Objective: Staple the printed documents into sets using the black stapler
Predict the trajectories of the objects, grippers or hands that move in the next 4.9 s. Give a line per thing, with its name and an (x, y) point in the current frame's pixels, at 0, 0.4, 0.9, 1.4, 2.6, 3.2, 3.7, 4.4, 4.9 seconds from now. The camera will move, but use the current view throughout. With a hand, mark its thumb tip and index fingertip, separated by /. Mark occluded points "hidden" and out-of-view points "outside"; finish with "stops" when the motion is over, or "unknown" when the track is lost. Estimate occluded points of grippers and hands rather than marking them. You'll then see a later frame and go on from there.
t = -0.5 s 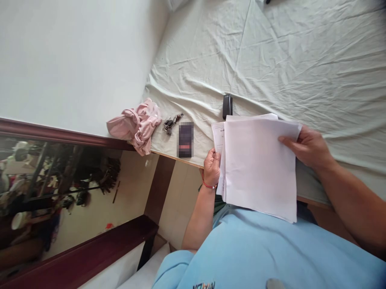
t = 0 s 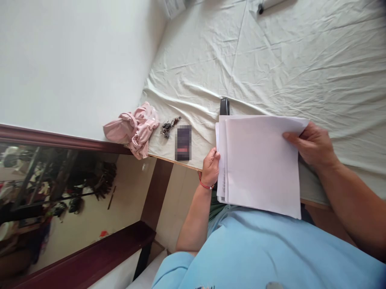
stack of white printed documents: (261, 165) (260, 168) (261, 170) (261, 170) (263, 170) (263, 170) (262, 171) stops
right hand: (282, 135)/(285, 131) (280, 137)/(281, 131) (280, 139)/(280, 135) (280, 139)/(280, 135) (282, 138)/(281, 134) (282, 137)/(282, 135) (280, 137)/(280, 136) (279, 137)/(279, 139) (279, 137)/(280, 139)

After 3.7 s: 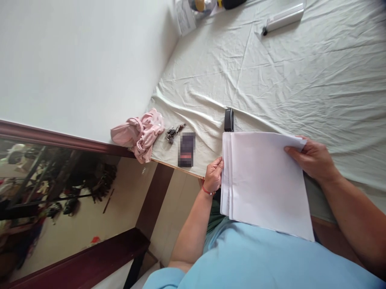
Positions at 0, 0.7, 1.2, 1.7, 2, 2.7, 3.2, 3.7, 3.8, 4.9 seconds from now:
stack of white printed documents: (265, 182) (264, 184) (263, 184) (262, 183) (264, 175) (262, 174) (261, 174) (262, 174) (262, 175) (261, 172)
left hand: (225, 160)/(231, 157) (226, 159)/(231, 158) (227, 160)/(232, 159) (224, 159)/(228, 160) (224, 159)/(228, 161) (224, 160)/(229, 159) (222, 159)/(228, 164) (226, 161)/(228, 168) (227, 161)/(228, 169) (223, 160)/(226, 164)

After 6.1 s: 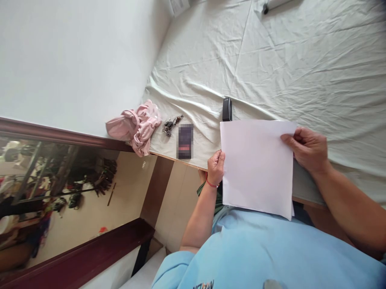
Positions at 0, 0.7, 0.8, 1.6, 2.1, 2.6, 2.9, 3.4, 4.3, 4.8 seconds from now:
stack of white printed documents: (258, 167) (257, 168) (257, 168) (254, 168) (254, 169) (255, 169) (255, 169) (255, 169) (256, 159) (256, 158)
left hand: (225, 152)/(229, 156) (225, 152)/(227, 159) (225, 152)/(227, 158) (224, 153)/(225, 160) (224, 153)/(225, 159) (223, 152)/(226, 157) (223, 153)/(227, 158) (224, 153)/(227, 157) (227, 142)/(226, 148) (227, 143)/(226, 149)
right hand: (279, 138)/(283, 139) (280, 139)/(286, 142) (280, 139)/(286, 142) (281, 125)/(272, 124) (234, 127)/(228, 123) (234, 128)/(228, 126) (236, 128)/(228, 124) (231, 122)/(232, 130) (235, 119)/(233, 121) (234, 116)/(222, 117)

